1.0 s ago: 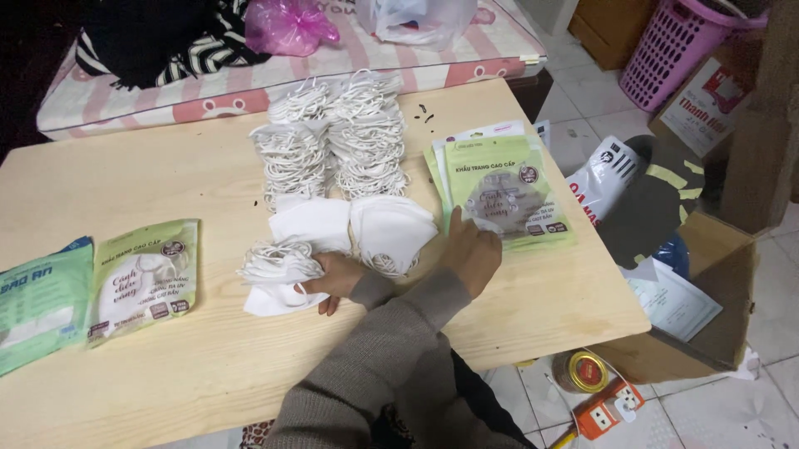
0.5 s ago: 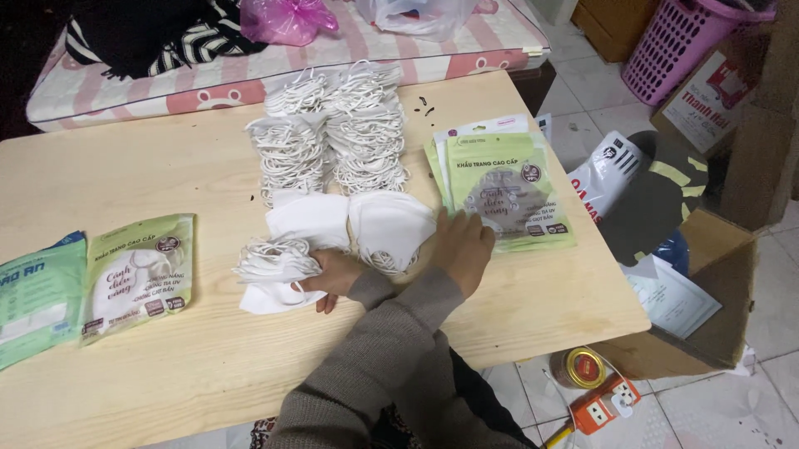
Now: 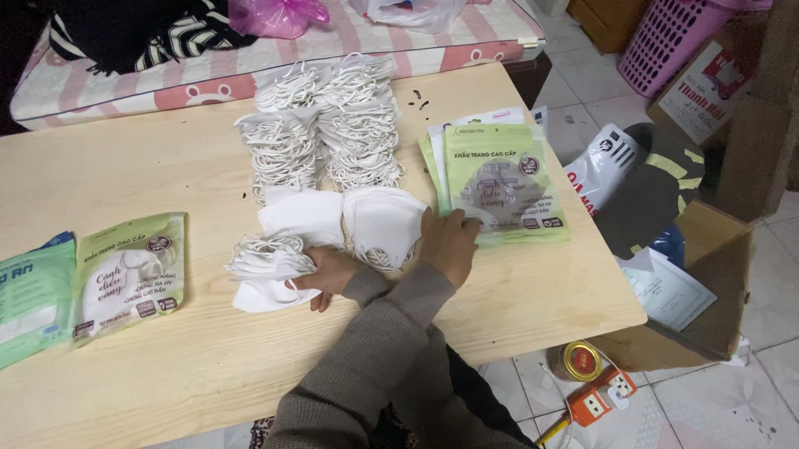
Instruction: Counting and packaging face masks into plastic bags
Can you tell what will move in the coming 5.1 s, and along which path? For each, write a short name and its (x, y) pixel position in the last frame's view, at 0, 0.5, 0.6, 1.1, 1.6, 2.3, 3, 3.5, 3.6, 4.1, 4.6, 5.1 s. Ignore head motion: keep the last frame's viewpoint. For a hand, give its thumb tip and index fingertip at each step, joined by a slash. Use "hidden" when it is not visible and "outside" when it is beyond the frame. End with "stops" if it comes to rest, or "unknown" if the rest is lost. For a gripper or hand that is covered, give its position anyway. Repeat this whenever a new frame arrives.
green plastic mask bag with clear window: (502, 178) (515, 189) (517, 186) (283, 287) (216, 357) (236, 353) (218, 366) (226, 377) (229, 379) (283, 374) (301, 404) (227, 399)
bundle of white face masks: (272, 272) (274, 270) (274, 272) (321, 271) (379, 270) (319, 347) (308, 370) (324, 382) (328, 370) (290, 365) (295, 401) (222, 405)
left hand: (473, 243)/(473, 223) (465, 225)/(467, 224) (451, 211)/(453, 209) (175, 317)/(168, 316) (253, 370)/(241, 354) (295, 365)/(295, 355) (256, 369)/(258, 353) (275, 379)/(272, 362) (282, 383)/(280, 368) (328, 404)/(323, 380) (236, 411)/(198, 376) (217, 420)/(220, 394)
right hand: (291, 287)/(290, 273) (291, 285)/(290, 270) (294, 286)/(291, 267) (307, 234)/(343, 214) (372, 294)/(382, 282) (324, 371)/(328, 367) (309, 390)/(310, 380) (322, 364)/(329, 355) (330, 350)/(335, 341) (347, 353)/(344, 345) (332, 348)/(328, 331) (329, 348)/(324, 321)

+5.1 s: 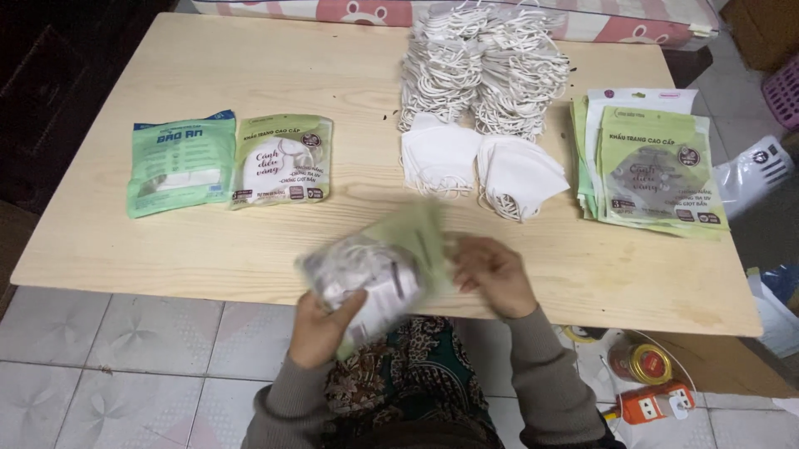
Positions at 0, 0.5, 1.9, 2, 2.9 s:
green plastic mask bag with clear window: (377, 274) (410, 274) (393, 265) (390, 258) (282, 157)
bundle of white face masks: (360, 282) (400, 283) (385, 276) (382, 270) (278, 170)
left hand: (359, 291)/(355, 275) (436, 354)/(428, 290) (278, 216)/(258, 185) (290, 188)/(275, 156) (193, 172)/(192, 166)
right hand: (462, 261)/(458, 238) (410, 284)/(405, 260) (412, 317)/(375, 280) (404, 307)/(377, 275) (282, 210)/(265, 178)

